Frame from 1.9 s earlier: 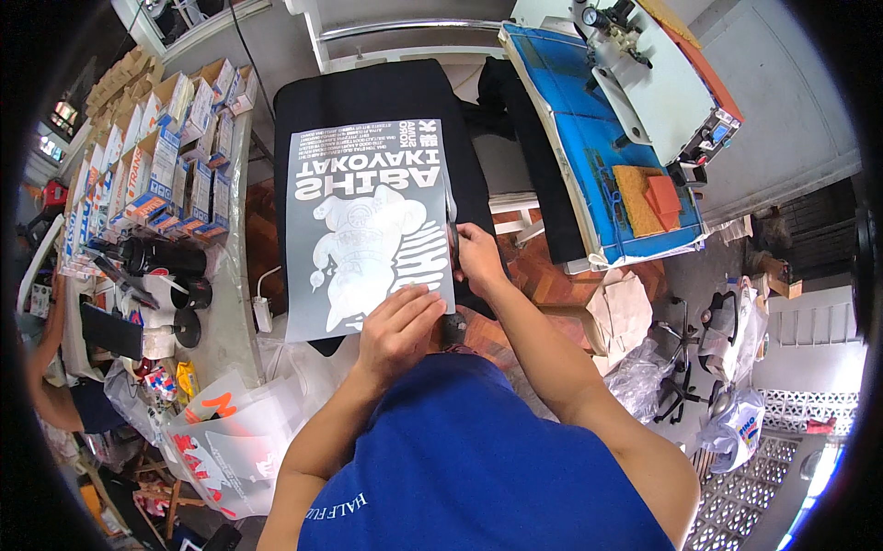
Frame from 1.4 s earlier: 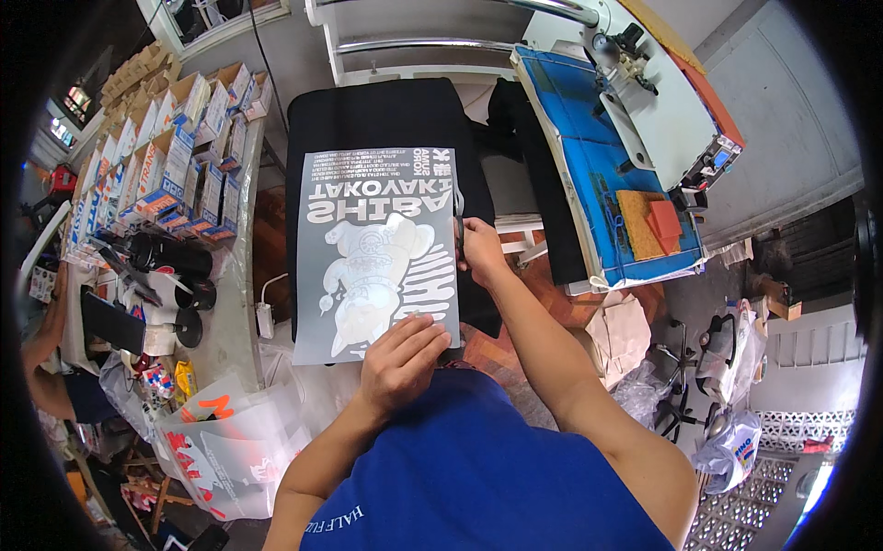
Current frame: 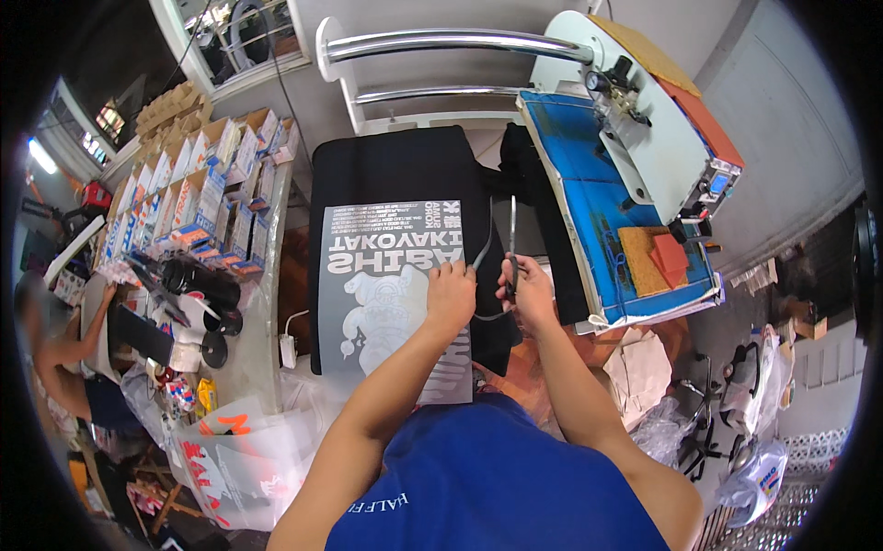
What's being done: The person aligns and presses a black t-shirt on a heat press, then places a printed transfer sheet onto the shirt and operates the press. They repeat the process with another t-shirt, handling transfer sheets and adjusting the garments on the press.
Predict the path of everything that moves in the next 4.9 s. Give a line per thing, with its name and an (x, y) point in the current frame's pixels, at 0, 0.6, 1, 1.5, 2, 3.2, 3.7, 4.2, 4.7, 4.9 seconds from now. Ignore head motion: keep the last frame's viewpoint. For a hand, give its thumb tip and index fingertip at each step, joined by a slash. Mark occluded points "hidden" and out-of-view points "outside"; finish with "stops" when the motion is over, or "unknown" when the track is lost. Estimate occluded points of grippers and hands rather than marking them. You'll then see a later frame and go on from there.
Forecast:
Shiba Takoyaki transfer sheet: (393, 296) (385, 295) (385, 289) (383, 289) (390, 236) (395, 248) (397, 258) (399, 268) (389, 286) (378, 291)
black-handled scissors: (513, 259) (438, 260) (378, 292) (481, 306) (497, 351) (471, 362) (472, 348) (471, 321) (457, 255) (447, 235)
curled film strip: (483, 251) (290, 380) hidden hidden hidden hidden hidden hidden hidden hidden
left hand: (473, 286)/(471, 269) (333, 398)/(335, 396) (348, 432)/(353, 426) (388, 308)/(368, 290) (412, 282)/(406, 259) (450, 325)/(456, 318) (455, 333)/(459, 326) (451, 344)/(455, 340) (442, 375)/(447, 367) (436, 386)/(441, 379)
right hand: (505, 261)/(504, 258) (458, 289)/(463, 249) (422, 288)/(422, 249) (479, 322)/(491, 304) (493, 371)/(497, 347) (463, 367)/(466, 350) (468, 345)/(468, 331) (471, 320)/(469, 303) (460, 255)/(460, 249) (450, 234)/(454, 230)

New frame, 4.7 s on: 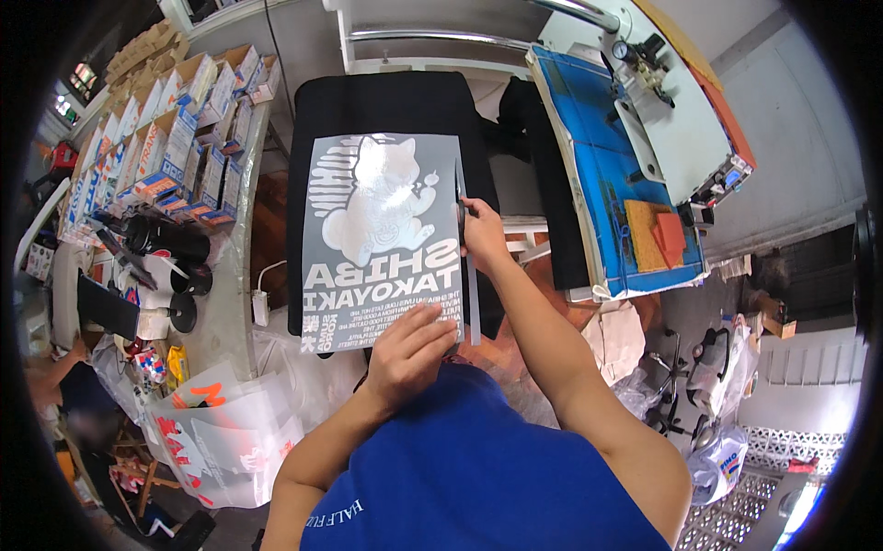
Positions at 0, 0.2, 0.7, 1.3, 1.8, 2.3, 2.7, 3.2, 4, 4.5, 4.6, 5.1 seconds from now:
Shiba Takoyaki transfer sheet: (384, 240) (371, 245) (371, 247) (371, 252) (370, 258) (345, 205) (343, 207) (343, 207) (346, 203) (337, 177) (359, 183) (384, 192)
black-handled scissors: (462, 209) (454, 187) (464, 252) (458, 246) (450, 194) (508, 244) (701, 257) (746, 116) (741, 137) stops
long film strip: (472, 282) (472, 282) (472, 282) (472, 282) (472, 282) (472, 282) (489, 239) (286, 338) hidden hidden hidden hidden
left hand: (442, 343)/(450, 334) (436, 355)/(443, 348) (430, 343)/(434, 337) (434, 358)/(441, 353) (435, 372)/(440, 360) (400, 227)/(388, 205) (460, 205)/(460, 199) (289, 361)/(294, 363) (271, 285)/(276, 285) (383, 263)/(386, 251) (403, 277)/(406, 263) (353, 265)/(344, 235)
right hand: (457, 209)/(455, 202) (447, 185)/(450, 181) (462, 257)/(460, 249) (449, 243)/(449, 235) (441, 190)/(443, 185) (502, 260)/(505, 235) (696, 257)/(706, 225) (741, 110)/(745, 112) (411, 270)/(417, 256) (404, 196)/(392, 196) (413, 209)/(412, 203) (443, 177)/(460, 153)

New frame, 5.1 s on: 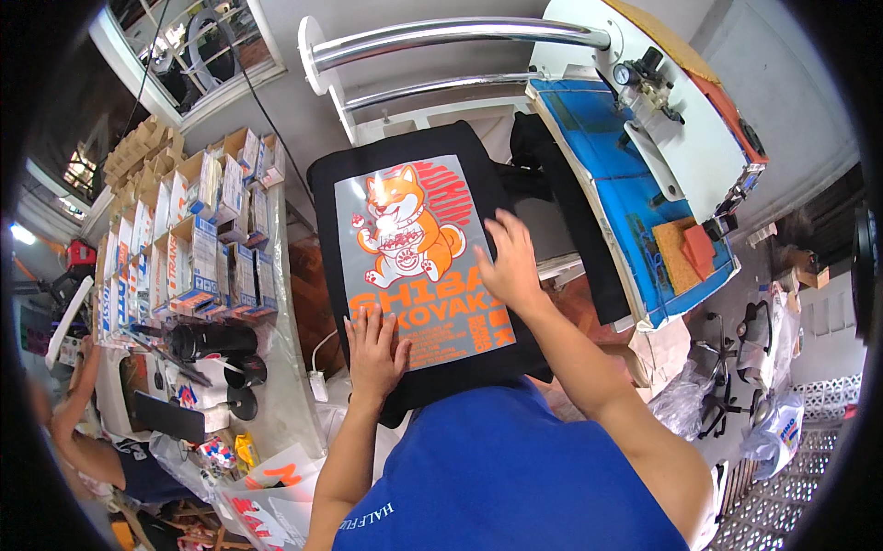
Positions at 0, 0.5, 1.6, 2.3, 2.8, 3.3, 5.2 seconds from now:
black t-shirt: (425, 269) (425, 269) (425, 269) (425, 269) (425, 269) (435, 291) (423, 262)
left hand: (406, 343)/(393, 317) (406, 343)/(391, 320) (380, 346)/(371, 328) (390, 373)/(386, 356) (387, 373)/(383, 356) (350, 443)/(355, 432) (378, 178)/(377, 172)
right hand: (478, 247)/(489, 220) (533, 191)/(550, 170) (503, 316)/(504, 294) (515, 341)/(516, 317) (516, 342)/(516, 317) (576, 374)/(576, 372) (508, 326)/(510, 309)

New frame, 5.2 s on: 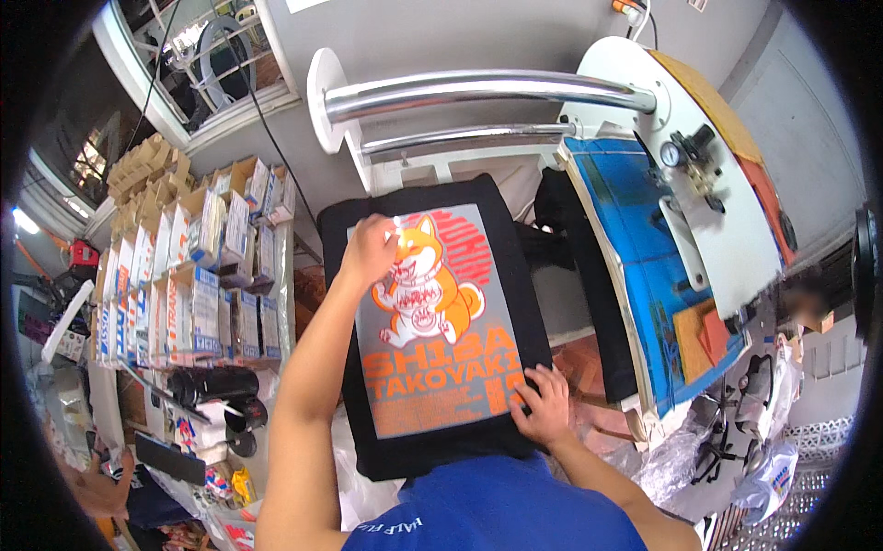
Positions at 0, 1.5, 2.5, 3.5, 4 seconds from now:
left hand: (394, 239)/(393, 231) (372, 380)/(368, 369) (386, 388)/(376, 373) (295, 359)/(295, 355) (280, 358)/(283, 354)
right hand: (516, 403)/(520, 388) (510, 383)/(517, 360) (510, 376)/(515, 355) (587, 307)/(573, 307) (591, 313)/(598, 296)

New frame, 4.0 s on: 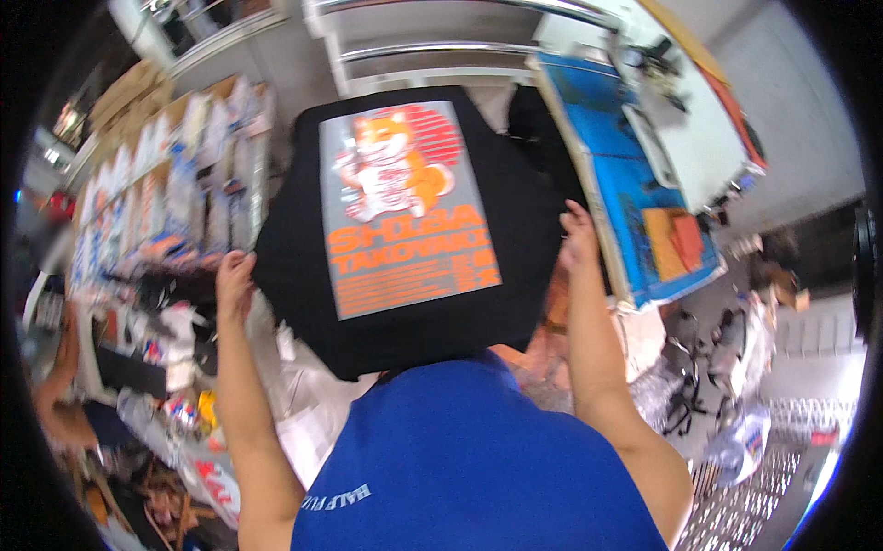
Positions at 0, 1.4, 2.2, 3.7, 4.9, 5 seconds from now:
left hand: (250, 256)/(253, 253) (254, 270)/(253, 240) (253, 266)/(273, 261) (268, 330)/(264, 283) (350, 302)/(346, 287) (349, 302)/(345, 287)
right hand: (561, 216)/(568, 202) (568, 222)/(573, 204) (557, 229)/(547, 221) (575, 254)/(578, 246) (484, 284)/(488, 267) (484, 284)/(487, 267)

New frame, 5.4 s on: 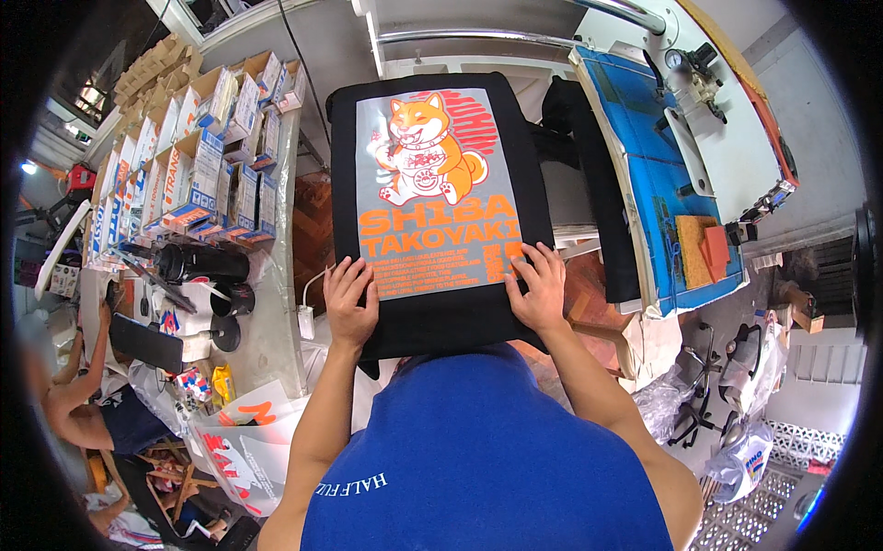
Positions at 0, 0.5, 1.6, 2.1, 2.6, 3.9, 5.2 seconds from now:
white and blue heat press head: (687, 163) (687, 163) (687, 163) (687, 163) (687, 163) (669, 157) (407, 165)
left hand: (372, 285)/(371, 270) (370, 278)/(370, 272) (280, 265)/(277, 227) (297, 288)/(307, 281) (344, 304)/(343, 291) (383, 272)/(377, 267) (408, 418)/(405, 412)

